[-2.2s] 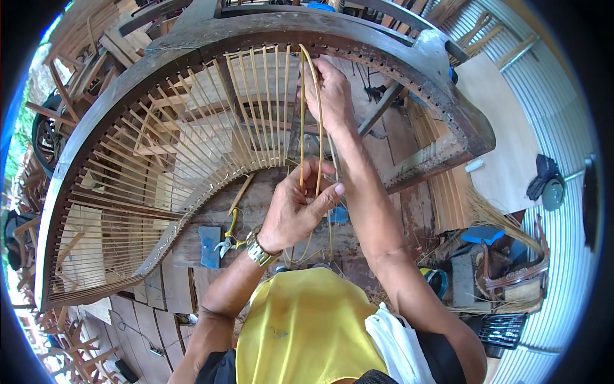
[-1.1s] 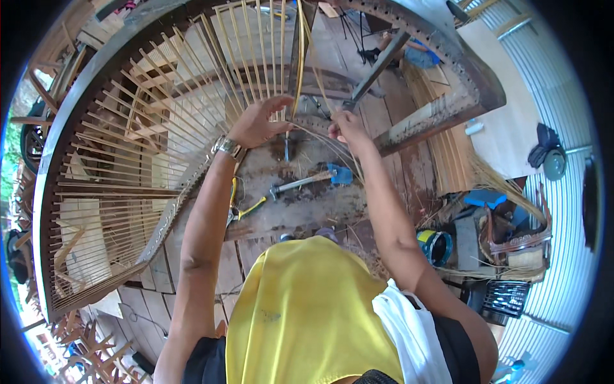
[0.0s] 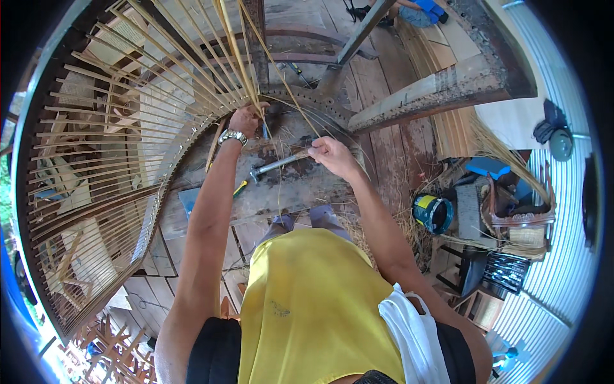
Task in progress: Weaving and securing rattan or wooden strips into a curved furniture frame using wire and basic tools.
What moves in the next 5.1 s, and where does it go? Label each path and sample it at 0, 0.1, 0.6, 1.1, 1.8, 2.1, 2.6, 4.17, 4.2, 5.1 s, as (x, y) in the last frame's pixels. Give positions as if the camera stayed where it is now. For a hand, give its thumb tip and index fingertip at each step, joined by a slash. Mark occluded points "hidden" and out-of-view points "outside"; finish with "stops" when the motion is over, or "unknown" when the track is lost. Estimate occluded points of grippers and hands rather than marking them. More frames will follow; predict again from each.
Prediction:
long rattan strip: (299, 108) (304, 110) (293, 91) (278, 58) (247, 42) (248, 25) (257, 33) (252, 26) (248, 30) outside
left hand: (242, 116)/(249, 107) (249, 116)/(256, 108) (247, 93)/(248, 86) (217, 58)/(216, 47) (208, 46)/(220, 9) (201, 51)/(210, 15) (206, 72)/(211, 8) outside outside outside
right hand: (292, 154)/(297, 150) (296, 156)/(301, 151) (303, 156)/(307, 150) (285, 124)/(293, 115) (241, 42)/(253, 35) (221, 49)/(244, 51) (241, 62)/(244, 63) (233, 8)/(226, 5) (236, 7)/(228, 4) (222, 8)/(231, 16)

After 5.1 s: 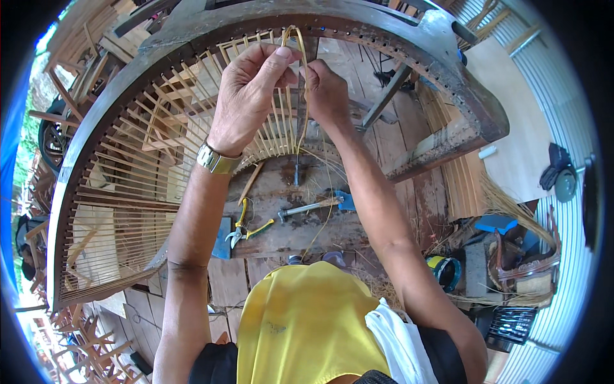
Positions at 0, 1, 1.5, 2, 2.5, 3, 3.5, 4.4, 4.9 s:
long rattan strip: (302, 53) (314, 85) (313, 86) (307, 88) (306, 81) (307, 86) (316, 93) (342, 134) (356, 174)
left hand: (266, 53)/(280, 56) (289, 83)/(276, 64) (281, 74)/(278, 72) (283, 59)/(280, 57) (278, 120)/(280, 117) (283, 87)/(281, 82) (307, 110)/(308, 115) (289, 125)/(287, 119) (284, 48)/(276, 44)
right hand: (286, 70)/(289, 76) (299, 108)/(308, 113) (300, 114)/(308, 117) (290, 111)/(298, 114) (292, 105)/(298, 106) (289, 108)/(295, 111) (306, 144)/(310, 144) (292, 58)/(293, 70) (289, 57)/(293, 62)

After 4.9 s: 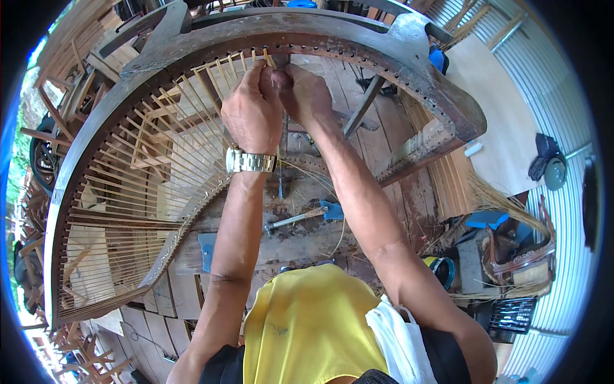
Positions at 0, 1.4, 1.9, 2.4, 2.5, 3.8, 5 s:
long rattan strip: (331, 187) (291, 172) (291, 123) (298, 128) (302, 127) (291, 113) (295, 113)
left hand: (251, 71)/(243, 66) (243, 65)/(231, 32) unknown
right hand: (259, 77)/(264, 80) (259, 84)/(270, 97) (278, 142)/(276, 147) (289, 150)/(291, 149) (292, 149)/(294, 148) (288, 144)/(291, 146) (288, 140)/(292, 141)

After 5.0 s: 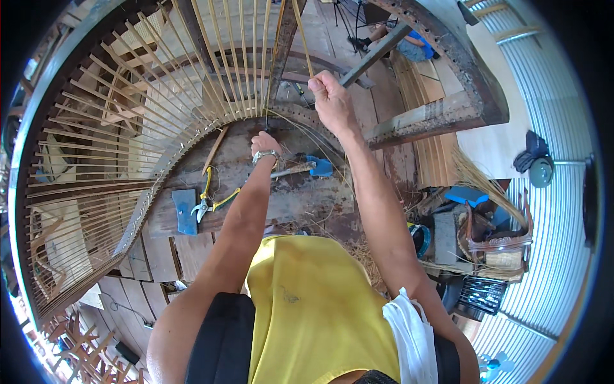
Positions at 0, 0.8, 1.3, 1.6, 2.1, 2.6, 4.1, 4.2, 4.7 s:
long rattan strip: (308, 58) (312, 60) (327, 67) (329, 65) (323, 57) (331, 67) (370, 117) (377, 116) (371, 121)
dark-handled awl: (266, 130) (267, 127) (269, 131) (271, 148) (271, 119) (284, 13) hidden hidden hidden
left hand: (255, 142)/(249, 142) (257, 138)/(248, 136) (258, 138)/(245, 135) (260, 148)/(252, 147) (254, 125)/(250, 114) (276, 8)/outside outside outside outside
right hand: (296, 86)/(299, 88) (298, 81)/(301, 86) (310, 81)/(311, 83) (311, 79)/(312, 81) (298, 81)/(299, 85) (304, 92)/(305, 96) (326, 135)/(325, 138) (332, 131)/(331, 134) (338, 132)/(339, 138)

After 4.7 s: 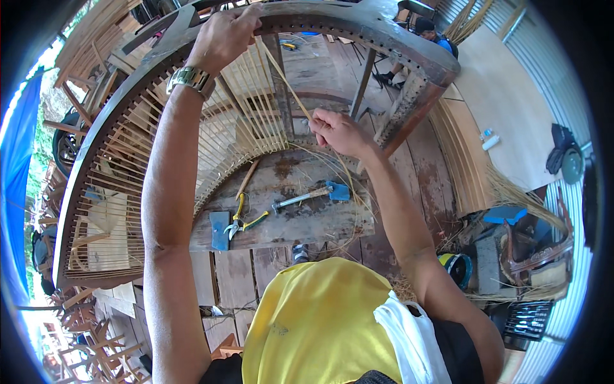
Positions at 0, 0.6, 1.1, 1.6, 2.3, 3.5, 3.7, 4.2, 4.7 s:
long rattan strip: (298, 102) (329, 112) (329, 112) (329, 112) (322, 182) (303, 248) (322, 238) (346, 146) (324, 173)
left hand: (255, 11)/(247, 29) (252, 2)/(251, 24) (262, 3)/(255, 27) (218, 5)/(224, 7) (327, 216)/(326, 200) (277, 258)/(275, 258) (273, 235)/(266, 223) (250, 96)/(258, 95) (322, 198)/(323, 200)
right hand: (297, 125)/(303, 131) outside outside/(283, 3) outside (348, 246)/(347, 249) (303, 248)/(306, 247) (345, 256)/(348, 255) (413, 295)/(418, 292) (323, 231)/(328, 218)

